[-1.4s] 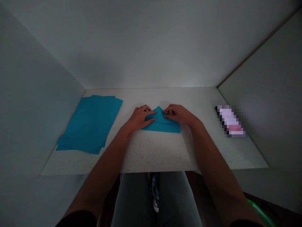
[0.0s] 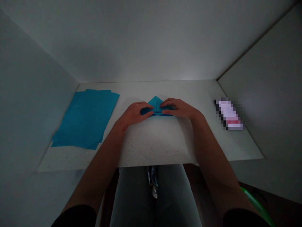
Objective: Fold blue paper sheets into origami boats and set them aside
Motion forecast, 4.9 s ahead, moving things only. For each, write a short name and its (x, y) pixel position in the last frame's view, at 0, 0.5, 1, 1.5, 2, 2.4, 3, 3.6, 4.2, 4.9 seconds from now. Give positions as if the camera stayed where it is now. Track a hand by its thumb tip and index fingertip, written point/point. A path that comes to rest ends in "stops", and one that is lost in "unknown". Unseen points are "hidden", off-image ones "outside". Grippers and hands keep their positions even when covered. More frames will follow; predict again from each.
blue paper origami boat: (157, 107) (157, 110) (157, 110) (154, 110) (155, 106) (155, 99) (160, 106) (158, 109) (158, 110) (157, 112)
left hand: (152, 113)/(154, 110) (152, 118)/(154, 110) (147, 108)/(148, 102) (147, 109)/(141, 104) (149, 110)/(142, 103) (146, 105)/(142, 103) (145, 112)/(149, 111) (146, 111)/(144, 105) stops
right hand: (162, 113)/(159, 109) (163, 119)/(158, 109) (166, 107)/(164, 104) (167, 110)/(169, 107) (167, 101)/(171, 100) (170, 96)/(174, 93) (172, 100)/(171, 101) (172, 107)/(170, 106) (170, 106)/(170, 103) (170, 111)/(167, 95)

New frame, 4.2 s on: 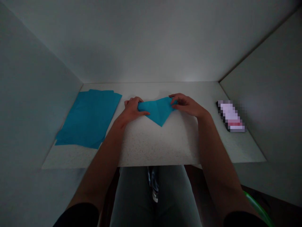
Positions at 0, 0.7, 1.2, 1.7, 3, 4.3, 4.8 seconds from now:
blue paper origami boat: (159, 110) (159, 113) (159, 111) (159, 110) (158, 116) (157, 102) (158, 102)
right hand: (172, 107)/(172, 104) (172, 112)/(169, 96) (174, 109)/(169, 99) (175, 113)/(170, 108) (170, 116)/(170, 110) (175, 105)/(172, 104) (172, 108)/(171, 105)

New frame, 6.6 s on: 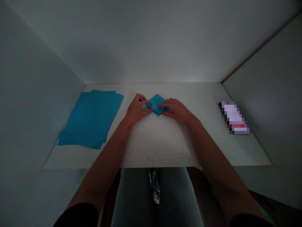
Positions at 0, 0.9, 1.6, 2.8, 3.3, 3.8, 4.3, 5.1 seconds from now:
blue paper origami boat: (157, 105) (160, 110) (158, 106) (161, 97) (160, 101) (163, 102) (160, 103) (156, 98)
left hand: (151, 109)/(151, 104) (151, 108)/(153, 106) (151, 106)/(150, 103) (149, 98)/(150, 95) (151, 101)/(148, 98) (159, 114)/(153, 110) (158, 109)/(154, 102) (156, 105)/(152, 100)
right hand: (161, 112)/(157, 108) (166, 109)/(170, 106) (166, 108)/(166, 105) (173, 95)/(170, 93) (168, 101)/(169, 97) (161, 105)/(165, 88) (158, 107)/(157, 92) (161, 104)/(162, 95)

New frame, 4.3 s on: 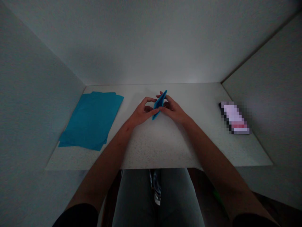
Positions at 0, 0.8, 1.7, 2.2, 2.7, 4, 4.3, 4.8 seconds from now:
blue paper origami boat: (159, 104) (156, 99) (157, 98) (156, 93) (155, 100) (151, 101) (166, 89) (199, 87)
left hand: (158, 110)/(154, 103) (156, 106)/(152, 101) (148, 96)/(148, 98) (138, 92)/(138, 95) (153, 101)/(151, 100) (132, 89)/(137, 92) (128, 88)/(135, 92) (131, 89)/(137, 95)
right hand: (158, 108)/(157, 93) (160, 105)/(162, 96) (168, 94)/(167, 98) (172, 92)/(173, 94) (160, 103)/(164, 100) (166, 103)/(166, 103) (178, 94)/(178, 94) (209, 93)/(209, 90)

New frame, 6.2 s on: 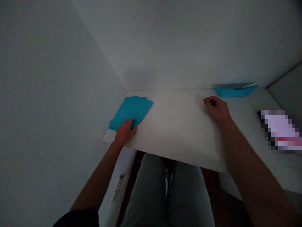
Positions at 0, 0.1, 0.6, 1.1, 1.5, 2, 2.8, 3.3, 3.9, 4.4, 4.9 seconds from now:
blue paper sheet: (131, 113) (131, 113) (135, 109) (179, 89) (188, 98) (184, 104) (176, 101) (180, 93) (181, 100) (181, 108) (180, 108)
left hand: (135, 126)/(134, 119) (134, 127)/(134, 118) (132, 123)/(135, 122) (151, 90)/(152, 91) (169, 101)/(169, 102) (172, 103)/(172, 103) (165, 96)/(162, 97) (166, 98)/(164, 99) (167, 100)/(165, 96) (167, 100)/(166, 99) (169, 102)/(166, 101)
right hand: (203, 102)/(203, 102) (203, 101)/(203, 101) (203, 102)/(202, 102) (209, 96)/(199, 101) (203, 105)/(194, 99) (196, 106)/(197, 98) (192, 107)/(196, 108) (195, 103)/(201, 105) (198, 101)/(199, 102) (197, 102)/(197, 99) (193, 105)/(197, 101)

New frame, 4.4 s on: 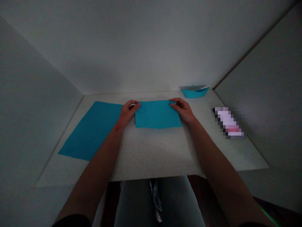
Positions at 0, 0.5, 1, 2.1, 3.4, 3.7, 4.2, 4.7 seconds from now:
blue paper sheet: (157, 114) (155, 114) (152, 110) (156, 110) (161, 125) (158, 129) (158, 119) (158, 116)
left hand: (140, 104)/(138, 104) (142, 106)/(139, 105) (137, 101)/(132, 100) (144, 118)/(149, 117) (149, 120)/(157, 120) (150, 121)/(154, 120) (152, 123)/(154, 118) (151, 123)/(155, 116)
right hand: (170, 105)/(170, 101) (167, 108)/(169, 104) (168, 107)/(169, 108) (170, 114)/(167, 112) (162, 114)/(158, 110) (161, 119)/(159, 115) (162, 114)/(160, 115) (161, 129)/(158, 113)

